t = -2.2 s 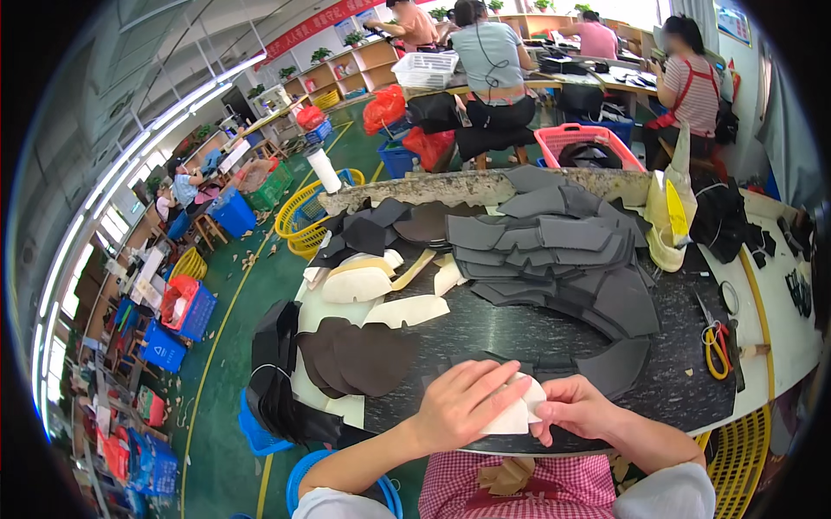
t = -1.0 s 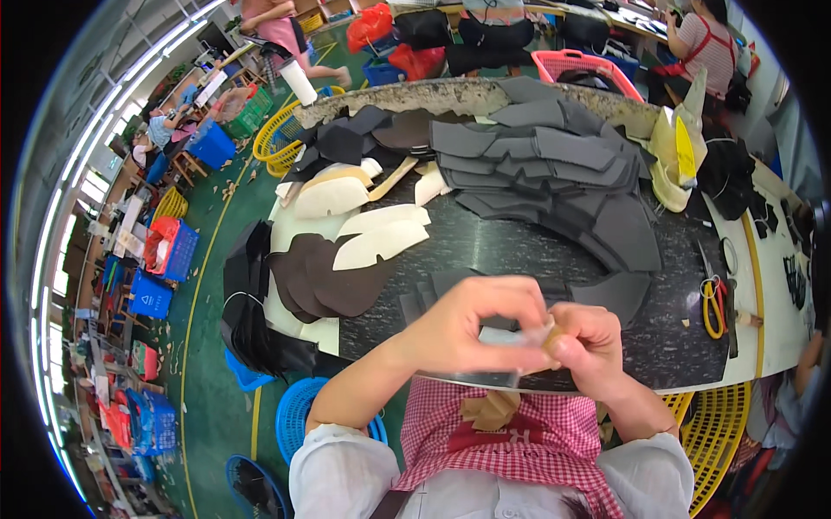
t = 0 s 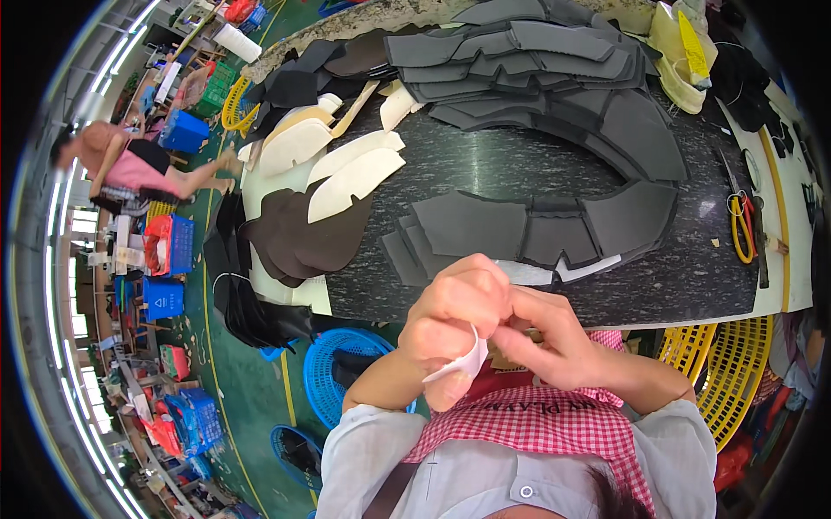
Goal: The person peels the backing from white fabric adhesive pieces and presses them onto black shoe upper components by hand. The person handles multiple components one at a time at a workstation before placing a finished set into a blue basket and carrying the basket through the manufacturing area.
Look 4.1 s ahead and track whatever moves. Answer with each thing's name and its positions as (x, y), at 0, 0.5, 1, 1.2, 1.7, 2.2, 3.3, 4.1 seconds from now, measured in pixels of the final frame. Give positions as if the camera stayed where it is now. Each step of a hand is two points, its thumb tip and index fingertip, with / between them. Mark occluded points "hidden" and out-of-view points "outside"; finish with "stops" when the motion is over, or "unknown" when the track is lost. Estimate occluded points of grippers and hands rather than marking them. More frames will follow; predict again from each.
white notched adhesive piece: (464, 361) (357, 302) (545, 295) (554, 240) (543, 244) (543, 244) hidden hidden
white notched adhesive piece: (355, 183) (355, 183) (355, 183) (355, 183) (355, 183) (339, 176) (527, 288) (554, 250)
black shoe upper piece: hidden hidden hidden (555, 43) (555, 43) (542, 182) (556, 218) (556, 218)
tan backing paper: (494, 364) (475, 385) hidden hidden hidden hidden hidden hidden
tan backing paper: hidden hidden hidden hidden hidden hidden (562, 296) (576, 371)
left hand: (469, 386)/(467, 352) (235, 317)/(283, 293) (523, 299)/(523, 244) (519, 240)/(515, 191) (425, 193)/(416, 161) (360, 179)/(362, 159) (514, 289)/(502, 293) (516, 266)/(514, 193)
right hand: (491, 340)/(494, 331) (499, 388)/(510, 383) (604, 306)/(616, 311) (603, 238)/(617, 240) (583, 151)/(605, 142) (573, 217)/(539, 193) (585, 305)/(591, 315) (600, 255)/(613, 250)

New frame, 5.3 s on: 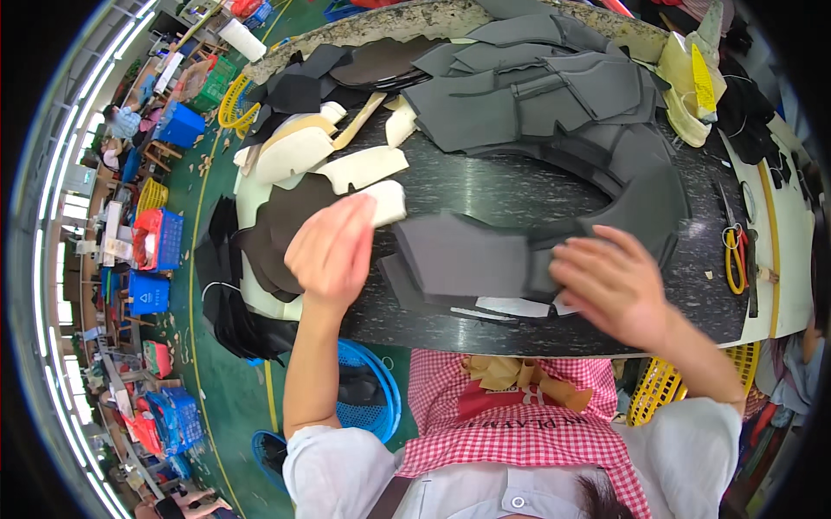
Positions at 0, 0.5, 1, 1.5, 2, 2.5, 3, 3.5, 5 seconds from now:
white notched adhesive piece: (377, 204) (607, 165) (527, 328) (511, 371) (552, 258) (549, 261) (549, 261) hidden hidden
white notched adhesive piece: hidden (318, 239) (341, 190) (341, 190) (341, 190) (328, 190) (368, 159) (515, 329) (472, 277)
black shoe upper piece: hidden hidden (550, 109) (550, 109) (550, 109) (542, 106) (564, 260) (575, 248) (575, 248)
tan backing paper: hidden hidden (544, 324) (566, 387) (574, 387) (574, 387) (574, 387) (574, 387) hidden
left hand: (364, 214)/(366, 204) (337, 248)/(337, 231) (521, 337)/(514, 326) (504, 449)/(520, 357) (508, 271)/(507, 229) (379, 182)/(378, 161) (366, 177)/(364, 167) (503, 338)/(526, 276) (385, 229)/(387, 213)
right hand: (568, 298)/(558, 267) (685, 221)/(680, 229) (560, 351)/(571, 362) (566, 416)/(562, 379) (596, 253)/(619, 257) (531, 129)/(518, 105) (539, 295)/(538, 251) (524, 321)/(525, 325) (568, 373)/(586, 366)

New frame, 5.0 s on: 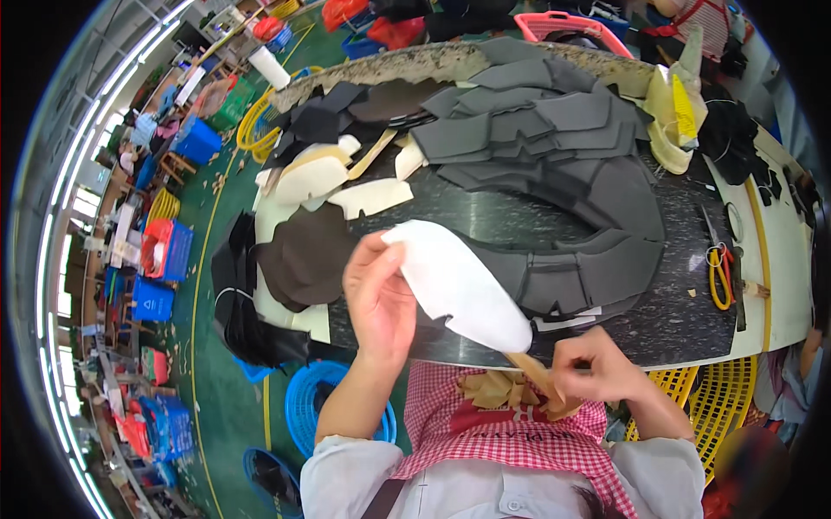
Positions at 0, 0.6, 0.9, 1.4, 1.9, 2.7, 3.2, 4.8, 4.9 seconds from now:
white notched adhesive piece: (457, 285) (562, 304) (560, 281) (532, 270) hidden hidden hidden hidden hidden
white notched adhesive piece: (370, 197) (370, 197) (370, 197) (370, 197) (370, 197) (378, 197) (482, 247) (537, 327) (536, 327)
stack of black shoe uppers: (514, 327) (514, 327) (514, 327) (526, 299) (200, 377) hidden hidden hidden hidden
black shoe upper piece: (552, 280) (552, 280) (552, 280) (534, 259) hidden hidden hidden hidden hidden
black shoe upper piece: hidden hidden hidden (518, 130) (516, 128) (522, 313) (534, 302) stops
tan backing paper: (536, 375) (509, 396) (509, 396) (509, 396) (509, 396) (509, 396) (509, 396) hidden hidden
left hand: (389, 251)/(392, 238) (505, 318)/(511, 259) (509, 290)/(518, 251) (498, 314)/(523, 252) (230, 409)/(208, 400) (390, 213)/(378, 199) (488, 286)/(496, 263) (486, 343)/(491, 298) (483, 343)/(489, 300)
right hand: (552, 385)/(569, 380) (597, 305)/(609, 250) (581, 282)/(590, 241) (563, 311)/(540, 261) (522, 143)/(507, 116) (533, 351)/(515, 331) (529, 290)/(518, 301) (577, 328)/(589, 322) (574, 328)/(587, 322)

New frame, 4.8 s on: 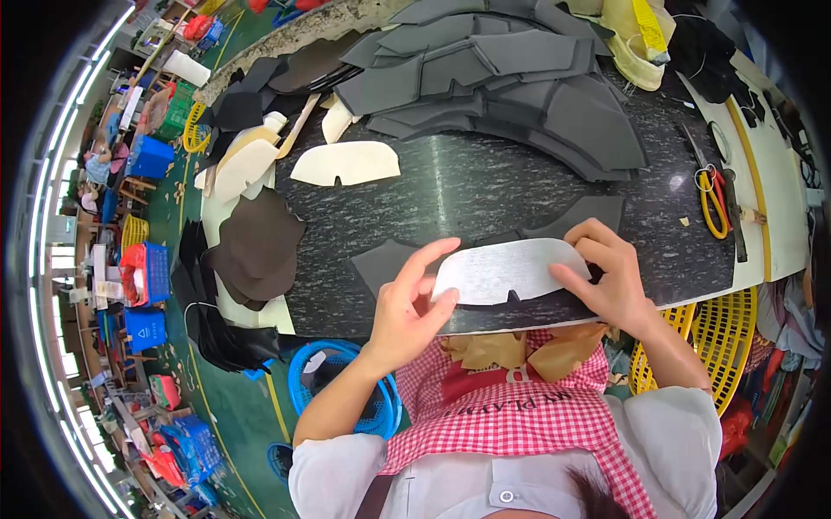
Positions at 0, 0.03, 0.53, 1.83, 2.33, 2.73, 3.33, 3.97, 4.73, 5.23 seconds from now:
white notched adhesive piece: (512, 271) (511, 270) (478, 292) (478, 292) (478, 292) (478, 292) (478, 292) (478, 292) (478, 292) hidden
white notched adhesive piece: (345, 163) (345, 163) (345, 163) (452, 300) (321, 385) (398, 300) (335, 352) (516, 290) (462, 297) (462, 297)
black shoe upper piece: hidden hidden hidden (464, 67) (464, 67) (464, 67) (464, 67) (464, 67) (474, 63) (510, 242)
tan backing paper: hidden hidden hidden hidden (446, 381) (437, 331) (439, 344) hidden hidden hidden
left hand: (456, 297)/(454, 244) (453, 297)/(452, 247) (405, 235)/(399, 224) (489, 343)/(471, 287) (215, 357)/(231, 361) (359, 325)/(382, 306) (233, 383)/(262, 356) (474, 313)/(467, 251) (427, 243)/(424, 235) (256, 171)/(254, 151)
right hand: (559, 266)/(573, 257) (556, 266)/(571, 257) (563, 198)/(580, 184) (471, 301)/(491, 307) (510, 384)/(527, 373) (494, 361)/(492, 345) (456, 359)/(459, 364) (572, 283)/(581, 287) (483, 100)/(461, 69) (536, 277)/(512, 247)

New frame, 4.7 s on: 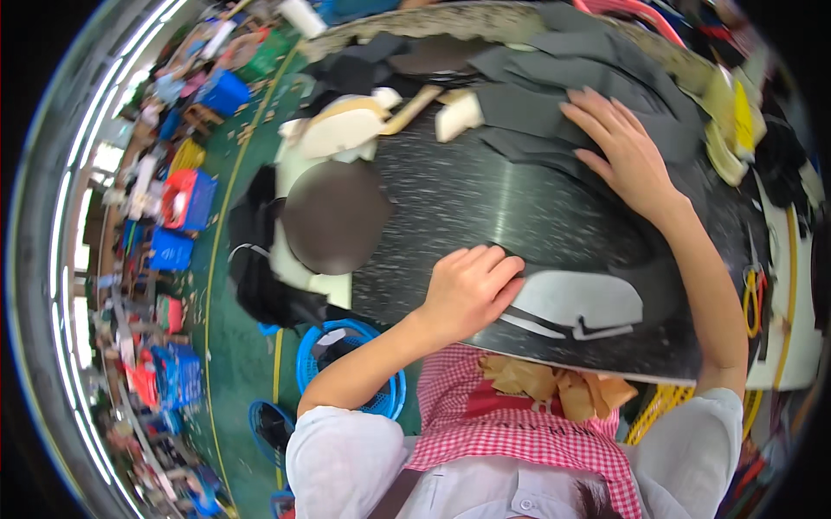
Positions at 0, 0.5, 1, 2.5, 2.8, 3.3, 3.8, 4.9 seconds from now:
white notched adhesive piece: (340, 132) (335, 135) (610, 227) (590, 300) (580, 295) (564, 293) stops
white notched adhesive piece: hidden hidden (432, 182) (433, 169) (433, 169) (433, 169) (433, 169) (453, 162)
black shoe upper piece: (591, 123) (576, 292) (577, 279) stops
large pile of black shoe uppers: (604, 149) (604, 149) (604, 149) (604, 149) (604, 149) (591, 169) (590, 97) (592, 137)
left hand: (502, 271)/(503, 264) (351, 148)/(356, 129) (461, 227)/(467, 190) (540, 298)/(549, 255) (525, 276)/(542, 256) (581, 190)/(592, 191) (575, 100)/(589, 104) (451, 179)/(467, 155)
right hand: (588, 158)/(578, 125) (587, 329)/(577, 298) (658, 263)/(653, 281) (615, 305)/(631, 308) (634, 297)/(657, 299) (617, 189)/(625, 123) (597, 162)/(608, 116) (589, 330)/(576, 287)

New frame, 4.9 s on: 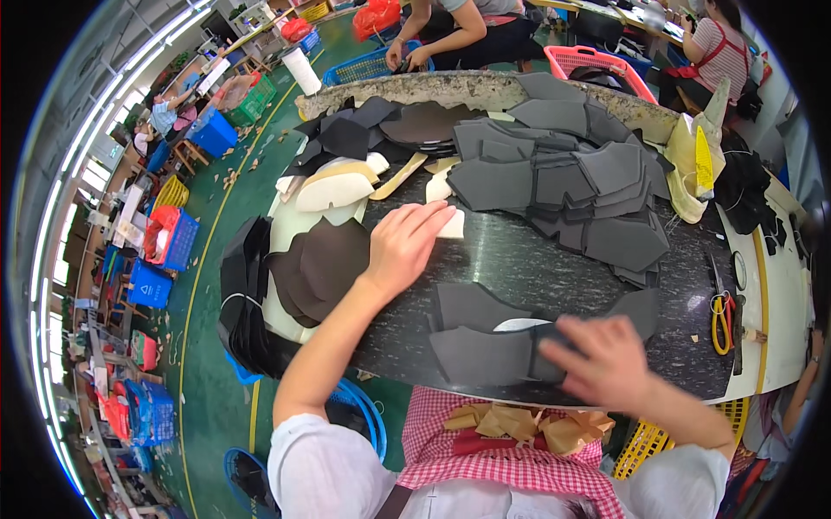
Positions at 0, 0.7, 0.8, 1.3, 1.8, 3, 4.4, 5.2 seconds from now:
white notched adhesive piece: (439, 223) (572, 381) (571, 378) (467, 411) (554, 351) (524, 368) hidden hidden
white notched adhesive piece: hidden hidden hidden hidden hidden (343, 185) (563, 374) (490, 409)
small bunch of white adhesive pieces: hidden hidden hidden (352, 192) (352, 192) (343, 186) (415, 220) (415, 220)
black shoe upper piece: hidden (549, 183) (549, 183) (549, 183) (549, 183) (546, 330) (572, 321) (572, 321)
left hand: (437, 239)/(452, 217) (574, 415)/(573, 371) (566, 408)/(563, 385) (486, 452)/(489, 403) (518, 367)/(520, 318) (354, 200)/(355, 177) (564, 408)/(554, 376) (505, 421)/(503, 405)
right hand: (567, 369)/(552, 331) (569, 389)/(583, 390) (574, 390)/(589, 391) (544, 448)/(556, 430) (589, 346)/(603, 343) (561, 364)/(548, 335) (557, 380)/(579, 391) (503, 406)/(506, 399)

